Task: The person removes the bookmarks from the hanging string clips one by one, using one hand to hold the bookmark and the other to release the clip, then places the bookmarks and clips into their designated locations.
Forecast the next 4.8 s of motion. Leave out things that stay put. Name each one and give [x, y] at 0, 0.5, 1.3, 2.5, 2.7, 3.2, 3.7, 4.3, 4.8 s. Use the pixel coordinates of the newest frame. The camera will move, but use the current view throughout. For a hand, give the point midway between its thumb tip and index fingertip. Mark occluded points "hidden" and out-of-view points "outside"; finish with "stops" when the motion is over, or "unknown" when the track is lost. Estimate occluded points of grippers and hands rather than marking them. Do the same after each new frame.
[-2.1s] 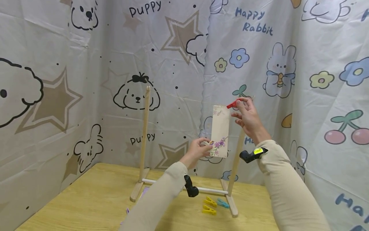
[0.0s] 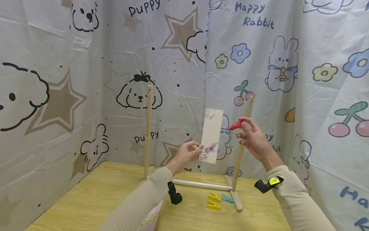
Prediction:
cream bookmark with purple flowers: [211, 136] [206, 139] [198, 147] [187, 155] [184, 156] [176, 159] [168, 168] [158, 181] [156, 193]
red clothespin: [236, 125] [235, 133] [232, 144] [232, 160] [233, 162] [234, 170] [232, 181] [230, 190] [228, 199]
left hand: [201, 149] [196, 151] [188, 159] [177, 166] [174, 167] [167, 170] [159, 178] [150, 190] [148, 198]
right hand: [238, 121] [237, 129] [233, 139] [232, 154] [232, 156] [233, 164] [231, 173] [229, 182] [225, 189]

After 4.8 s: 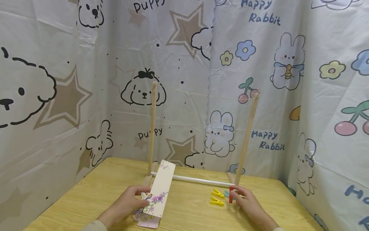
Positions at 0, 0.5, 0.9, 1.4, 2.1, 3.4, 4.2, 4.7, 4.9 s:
cream bookmark with purple flowers: [160, 189] [160, 196] [160, 197] [160, 196] [158, 203] [156, 204] stops
left hand: [152, 193] [153, 197] [154, 200] [152, 199] [152, 206] [150, 211] stops

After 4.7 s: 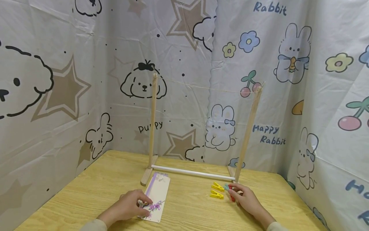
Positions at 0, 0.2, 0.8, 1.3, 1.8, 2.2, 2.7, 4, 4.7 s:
right hand: [226, 185] [226, 187] [225, 188] [224, 189] [225, 191] stops

